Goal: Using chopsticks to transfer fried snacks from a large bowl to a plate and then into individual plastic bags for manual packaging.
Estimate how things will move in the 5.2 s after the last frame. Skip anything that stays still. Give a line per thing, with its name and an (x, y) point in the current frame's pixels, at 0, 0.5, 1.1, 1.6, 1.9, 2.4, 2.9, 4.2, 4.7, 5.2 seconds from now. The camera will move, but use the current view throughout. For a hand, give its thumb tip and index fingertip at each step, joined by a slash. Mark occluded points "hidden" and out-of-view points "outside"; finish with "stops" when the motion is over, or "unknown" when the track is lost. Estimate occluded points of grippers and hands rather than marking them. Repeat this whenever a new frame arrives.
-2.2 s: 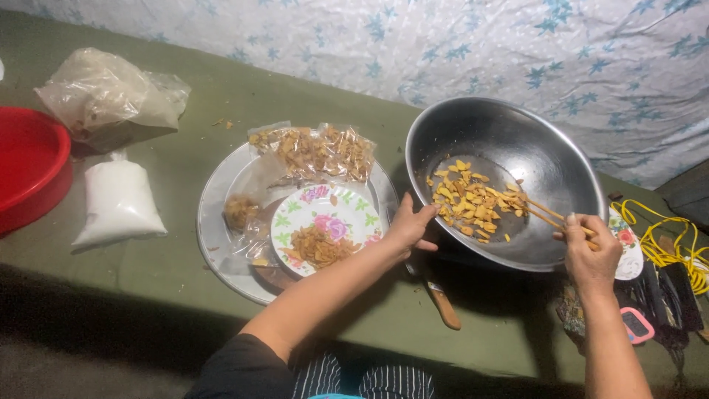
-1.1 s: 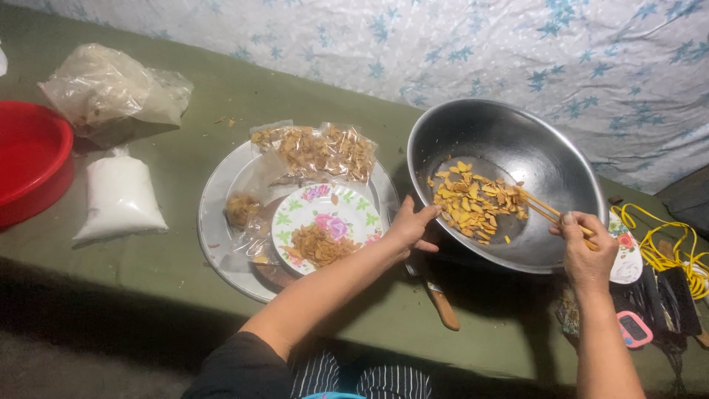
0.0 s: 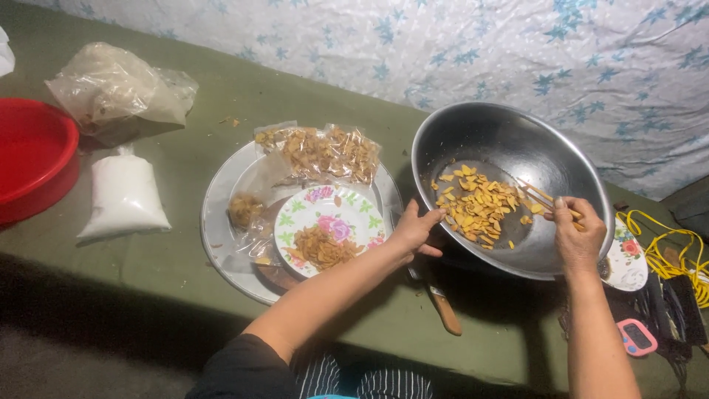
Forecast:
large stainless steel bowl: (512, 190) (512, 189) (512, 190) (511, 191) (512, 191) (513, 191) (513, 191) (513, 190) (514, 191) (490, 176)
pair of wooden chopsticks: (549, 203) (499, 187) (554, 242) (566, 223) (526, 216) (517, 235) (544, 209) (531, 233) (609, 272) (579, 302)
batch of golden fried snack slices: (480, 205) (472, 204) (484, 204) (485, 201) (483, 202) (487, 203) (484, 199) (489, 203) (488, 205) (467, 185)
left hand: (446, 209)/(413, 203) (445, 209)/(412, 203) (444, 210)/(415, 200) (444, 209)/(414, 199) (445, 209)/(413, 202) (444, 209)/(413, 199) (444, 209)/(416, 198) (443, 209)/(412, 198) (451, 200)/(447, 206) (413, 224)/(410, 223)
right hand: (557, 198)/(557, 201) (507, 181)/(507, 184) (578, 236)/(573, 240) (578, 218)/(575, 225) (535, 210)/(531, 216) (537, 239)/(533, 243) (560, 201)/(556, 208) (542, 235)/(540, 238) (662, 290)/(641, 290) (639, 342)/(610, 325)

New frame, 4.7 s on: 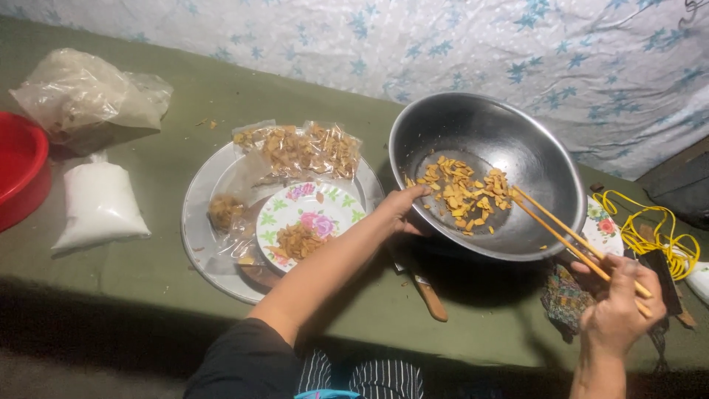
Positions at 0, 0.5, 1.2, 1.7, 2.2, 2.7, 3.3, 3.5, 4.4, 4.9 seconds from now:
large stainless steel bowl: (487, 176) (464, 164) (333, 148) (323, 146) (286, 148) (278, 161) (285, 165) (281, 165) stops
pair of wooden chopsticks: (578, 248) (551, 279) (316, 241) (298, 266) (331, 238) (261, 221) (242, 211) (273, 208) (297, 232) (245, 264)
batch of golden fried snack slices: (464, 192) (443, 174) (316, 160) (309, 164) (266, 166) (263, 178) (261, 180) (267, 183) (269, 193) (263, 199)
left hand: (427, 189)/(425, 196) (392, 215)/(389, 214) (285, 247)/(284, 250) (275, 254)/(279, 254) (252, 262)/(253, 262) (245, 274)/(249, 274) (255, 282)/(256, 279) (251, 281)/(254, 284) (247, 282)/(247, 287) (250, 283)/(253, 284)
right hand: (627, 262)/(608, 263) (605, 312)/(580, 299) (327, 268)/(321, 258) (316, 297)/(311, 283) (340, 261)/(334, 252) (276, 257)/(272, 247) (254, 244)/(251, 234) (275, 236)/(275, 227) (308, 263)/(305, 250) (264, 297)/(259, 282)

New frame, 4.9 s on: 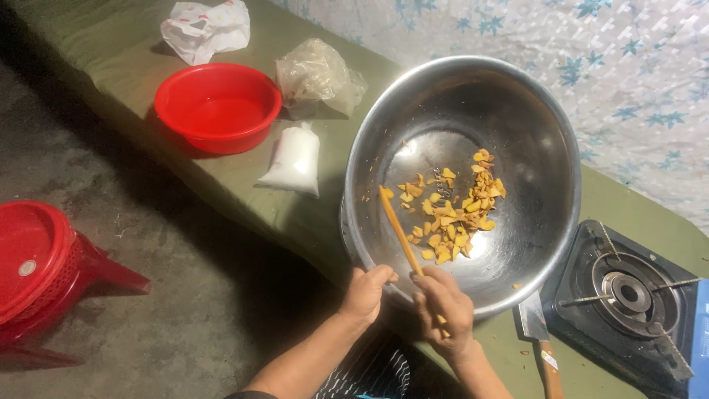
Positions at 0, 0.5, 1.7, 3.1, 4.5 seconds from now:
large stainless steel bowl: (462, 185) (453, 185) (459, 189) (442, 177) (427, 168)
pair of wooden chopsticks: (412, 259) (465, 266) (427, 265) (434, 270) (465, 285)
batch of golden fried snack slices: (452, 211) (449, 209) (456, 215) (441, 210) (436, 204)
left hand: (392, 275)/(394, 277) (388, 275)/(392, 277) (390, 278)/(395, 281) (382, 274)/(386, 275) (369, 270)/(373, 275)
right hand: (419, 296)/(418, 280) (461, 292)/(458, 282) (429, 297)/(428, 285) (455, 294)/(447, 287) (470, 301)/(463, 295)

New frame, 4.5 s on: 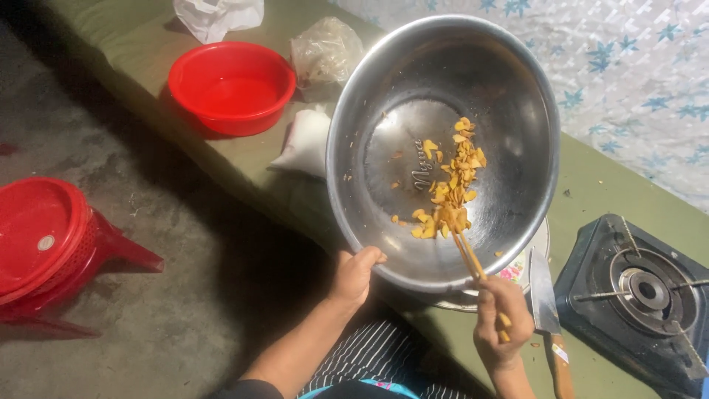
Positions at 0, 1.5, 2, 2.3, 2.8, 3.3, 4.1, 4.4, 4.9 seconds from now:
large stainless steel bowl: (443, 154) (434, 146) (431, 138) stops
pair of wooden chopsticks: (479, 274) (490, 215) (486, 227) (470, 246) (463, 239) (457, 258) (449, 268) (447, 269) (469, 278)
batch of golden fried snack slices: (452, 191) (440, 197) (434, 209) (434, 211) (439, 215) (437, 212) (437, 213) (438, 213) (449, 218)
left hand: (380, 256)/(383, 261) (369, 263)/(368, 251) (365, 251)/(366, 258) (367, 250)/(370, 255) (371, 253)/(369, 261) (371, 251)/(375, 255) stops
right hand: (484, 290)/(476, 283) (500, 224)/(494, 228) (508, 242)/(500, 240) (490, 260)/(483, 260) (480, 260)/(473, 255) (471, 281)/(462, 278) (468, 297)/(463, 287) (458, 291)/(452, 286) (487, 295)/(473, 290)

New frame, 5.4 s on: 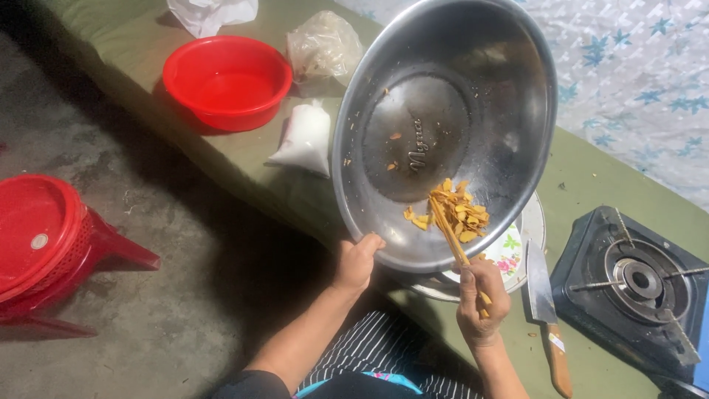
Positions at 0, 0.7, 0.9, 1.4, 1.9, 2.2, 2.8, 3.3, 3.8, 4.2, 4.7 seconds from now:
large stainless steel bowl: (442, 133) (442, 129) (442, 129) (449, 129) (453, 126) (457, 124) (444, 125) (417, 120) (440, 127) stops
pair of wooden chopsticks: (461, 257) (472, 247) (470, 253) (494, 279) (500, 256) (479, 231) (518, 293) (443, 273) (428, 260) (441, 266) (482, 283)
batch of golden fried snack slices: (455, 211) (452, 207) (455, 215) (459, 223) (459, 222) (453, 210) (460, 233) (465, 232) (466, 233) (463, 234) (471, 246)
left hand: (380, 243)/(367, 256) (375, 240)/(367, 251) (374, 239)/(369, 248) (379, 236)/(382, 240) (381, 232)/(384, 239) (382, 242)/(384, 236) (378, 229)/(379, 238) (368, 217)/(369, 217) (375, 226)/(370, 234) (374, 227)/(364, 240) (371, 229)/(366, 240)
right hand: (467, 273)/(458, 271) (481, 263)/(472, 260) (481, 271)/(469, 272) (505, 292)/(492, 290) (515, 269)/(506, 265) (491, 243)/(481, 241) (523, 293)/(514, 292) (449, 311)/(446, 293) (429, 295)/(429, 278) (436, 294)/(438, 279) (476, 305)/(478, 294)

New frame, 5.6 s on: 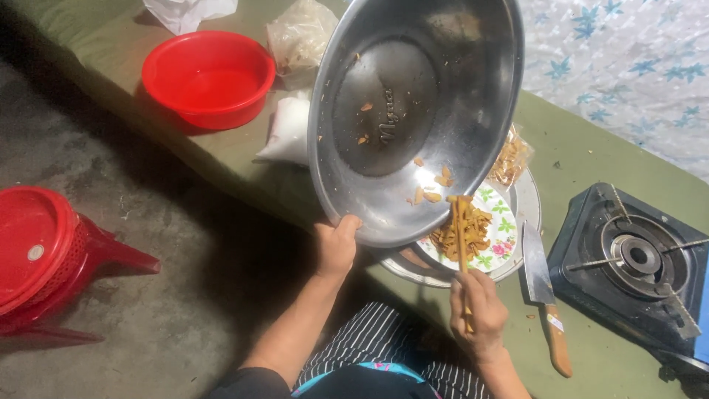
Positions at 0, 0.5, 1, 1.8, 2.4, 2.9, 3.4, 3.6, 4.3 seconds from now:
pair of wooden chopsticks: (463, 264) (451, 226) (474, 258) (468, 243) (449, 251) (468, 260) (454, 254) (447, 251) (489, 252)
left hand: (357, 223)/(344, 236) (357, 235)/(356, 224) (356, 232)/(354, 224) (359, 230)/(349, 236) (356, 224)/(342, 238) (352, 224)/(341, 238) (351, 226)/(341, 239) (351, 227)/(336, 242) (349, 227)/(348, 233)
right hand: (457, 286)/(458, 276) (457, 243)/(453, 238) (471, 273)/(469, 271) (474, 257)/(466, 258) (458, 274)/(454, 261) (467, 286)/(468, 276) (458, 275)/(454, 266) (452, 272)/(446, 265) (498, 269)/(495, 262)

